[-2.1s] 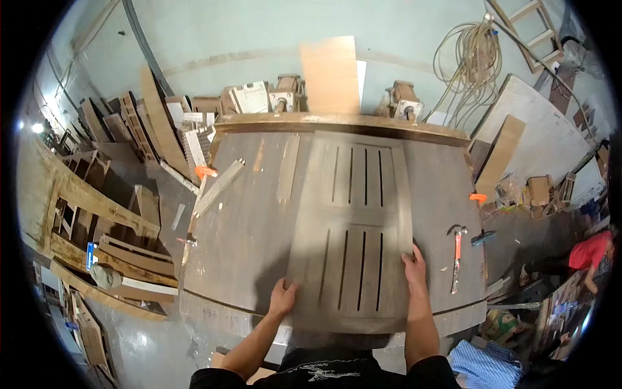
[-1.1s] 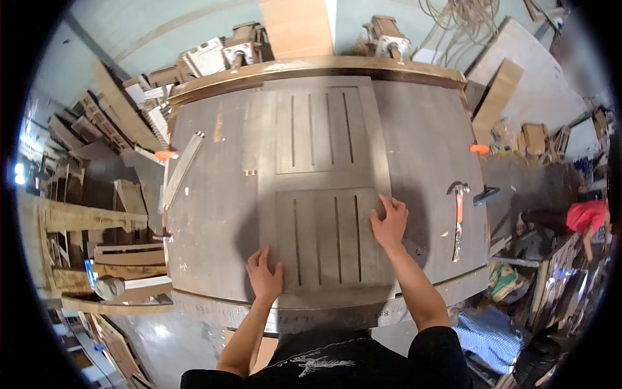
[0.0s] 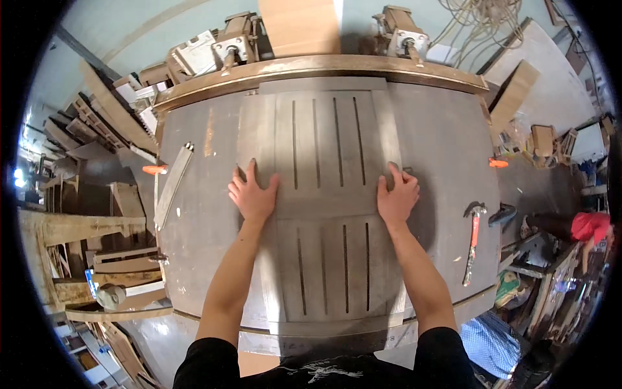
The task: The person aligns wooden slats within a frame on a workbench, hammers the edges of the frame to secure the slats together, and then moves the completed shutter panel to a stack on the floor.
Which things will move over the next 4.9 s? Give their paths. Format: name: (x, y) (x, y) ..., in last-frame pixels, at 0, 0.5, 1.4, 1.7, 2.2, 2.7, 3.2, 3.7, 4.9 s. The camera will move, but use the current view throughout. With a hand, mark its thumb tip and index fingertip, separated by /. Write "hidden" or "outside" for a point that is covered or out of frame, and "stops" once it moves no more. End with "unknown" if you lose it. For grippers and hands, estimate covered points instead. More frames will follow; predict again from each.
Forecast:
grey slatted wooden shutter panel: (328, 202) (328, 204) (332, 204) (330, 205) (329, 203) (331, 205) (338, 198) (365, 339) (395, 290)
left hand: (276, 177)/(252, 161) (276, 177)/(254, 160) (276, 176)/(255, 159) (275, 178)/(253, 161) (275, 177)/(254, 160) (270, 286)/(262, 270) (277, 318)/(278, 302) (330, 348)/(336, 327) (260, 303)/(269, 290)
right hand: (383, 180)/(392, 166) (385, 183)/(393, 168) (386, 183)/(393, 169) (385, 183)/(392, 169) (383, 182)/(393, 166) (394, 279)/(413, 257) (418, 292)/(426, 272) outside (408, 364)/(413, 354)

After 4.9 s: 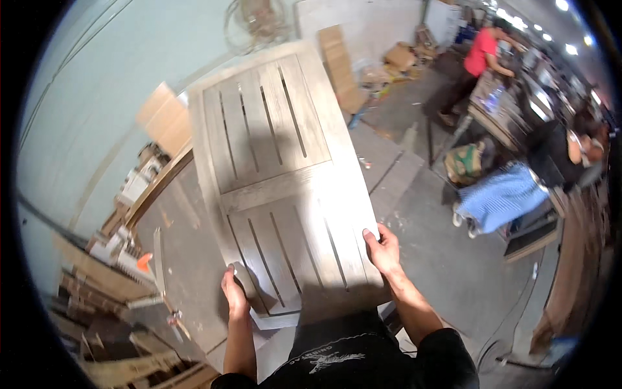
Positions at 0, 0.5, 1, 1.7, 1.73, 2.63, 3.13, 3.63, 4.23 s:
grey slatted wooden shutter panel: (279, 188) (393, 244) (479, 262) (513, 261) (513, 261) (508, 263) (336, 230) (277, 246) (238, 209)
left hand: (229, 266)/(237, 263) (273, 209)/(292, 199) (400, 207)/(400, 193) (461, 174)/(472, 184) (461, 174)/(473, 184) (430, 194)/(444, 199) (346, 272)/(350, 267) (271, 258)/(286, 254) (207, 238)/(191, 236)
right hand: (366, 232)/(366, 227) (480, 264)/(481, 244) (522, 297)/(525, 284) (548, 328)/(556, 303) (548, 329)/(556, 303) (545, 313)/(564, 295) (472, 278)/(488, 234) (256, 244)/(213, 236) (398, 109)/(394, 101)

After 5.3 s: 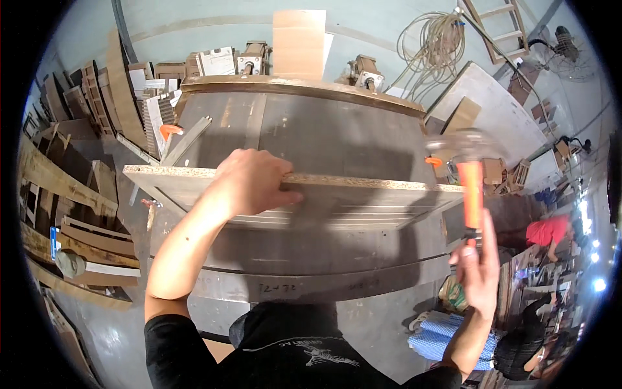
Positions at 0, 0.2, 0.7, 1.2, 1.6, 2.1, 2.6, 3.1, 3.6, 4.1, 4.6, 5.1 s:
grey slatted wooden shutter panel: (306, 202) (307, 206) (307, 206) (310, 208) (315, 206) (327, 193) (341, 191) (310, 182) (314, 194) (435, 244) (373, 372) outside
orange-handled claw hammer: (471, 194) (396, 207) (414, 196) (412, 192) (384, 200) (458, 235) (421, 213) stops
left hand: (298, 199)/(277, 179) (301, 201)/(279, 181) (300, 201)/(278, 184) (300, 206)/(277, 186) (299, 201)/(282, 175) (300, 163)/(288, 143) (282, 159)/(276, 138) (186, 138)/(169, 143) (188, 157)/(168, 163) (306, 241)/(301, 251) (351, 325)/(343, 325) (353, 387)/(350, 379)
right hand: (468, 246)/(476, 214) (426, 260)/(427, 220) (444, 254)/(453, 208) (439, 260)/(444, 215) (426, 255)/(434, 215) (443, 257)/(454, 246) (426, 237)/(438, 227) (326, 265)/(334, 256) (339, 249)/(319, 239) (422, 349)/(433, 340) outside outside

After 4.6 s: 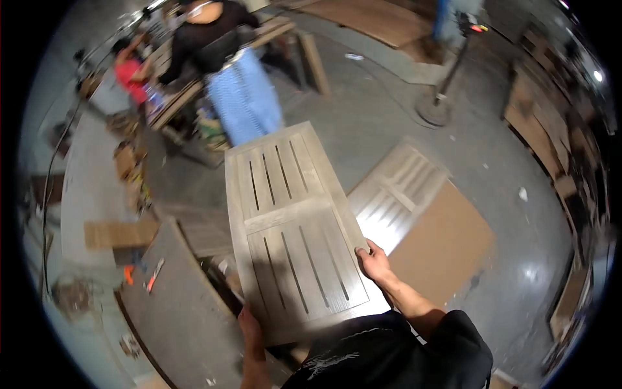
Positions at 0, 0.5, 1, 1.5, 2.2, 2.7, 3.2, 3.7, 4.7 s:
grey slatted wooden shutter panel: (289, 214) (396, 193) (401, 191) (397, 194) stops
grey slatted wooden shutter panel: hidden hidden (210, 224) (210, 224) (210, 224) (210, 224) (210, 224) (204, 227) (233, 229)
left hand: (245, 300)/(254, 299) (329, 200)/(324, 210) (346, 192)/(338, 200) (343, 209)/(337, 212) (327, 278)/(327, 274) (244, 248)/(242, 243) (205, 258)/(195, 251) (206, 267)/(192, 264) (201, 206)/(201, 210)
right hand: (359, 247)/(362, 239) (416, 241)/(416, 241) (409, 240)/(410, 241) (395, 252)/(393, 253) (370, 307)/(367, 308) (339, 278)/(341, 279) (303, 230)/(308, 231) (203, 219)/(206, 221) (248, 236)/(251, 239)

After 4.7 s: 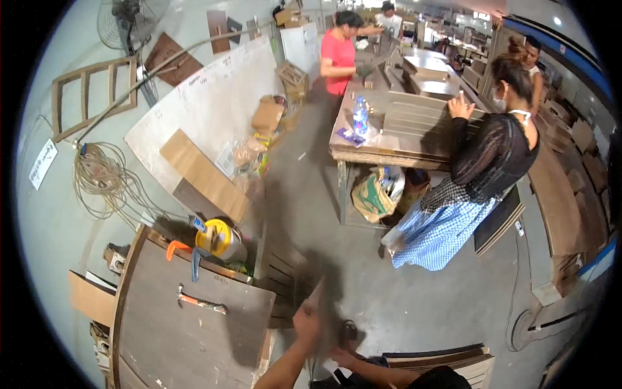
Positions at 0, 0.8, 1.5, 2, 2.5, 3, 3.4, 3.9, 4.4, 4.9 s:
grey slatted wooden shutter panel: (315, 326) (176, 328) (165, 352) (174, 358) (178, 361) stops
left hand: (316, 307)/(310, 303) outside outside outside (156, 381)/(146, 381) (151, 374)/(143, 377) (151, 375)/(144, 377) (151, 374)/(143, 376) (151, 375)/(143, 376) outside/(153, 388)
right hand: (324, 351)/(320, 346) (258, 353)/(258, 337) (186, 345)/(182, 332) (191, 354)/(186, 345) (163, 330)/(158, 319) (158, 333)/(152, 326) (157, 334)/(152, 327) (157, 333)/(151, 326) (157, 333)/(152, 326) (173, 349)/(166, 329)

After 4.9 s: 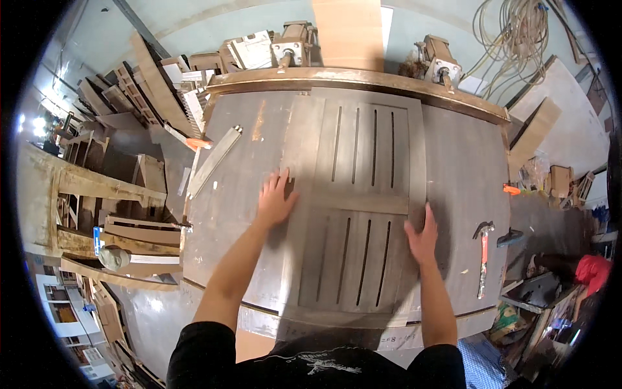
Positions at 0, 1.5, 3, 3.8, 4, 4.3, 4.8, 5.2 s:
grey slatted wooden shutter panel: (360, 202) (369, 262) (349, 302) (347, 305) (346, 306) (354, 305) (363, 301) (366, 257)
orange-handled claw hammer: (484, 255) (484, 255) (438, 372) (440, 362) hidden (457, 385) (480, 346) (481, 281)
left hand: (297, 194)/(287, 172) (206, 304)/(179, 270) (360, 295)/(341, 271) (357, 298)/(340, 275) (357, 300)/(341, 276) (357, 301)/(337, 272) (336, 295)/(318, 253) (186, 260)/(159, 228)
right hand: (407, 225)/(428, 205) (458, 281)/(465, 273) outside/(462, 387) outside/(474, 367) unknown

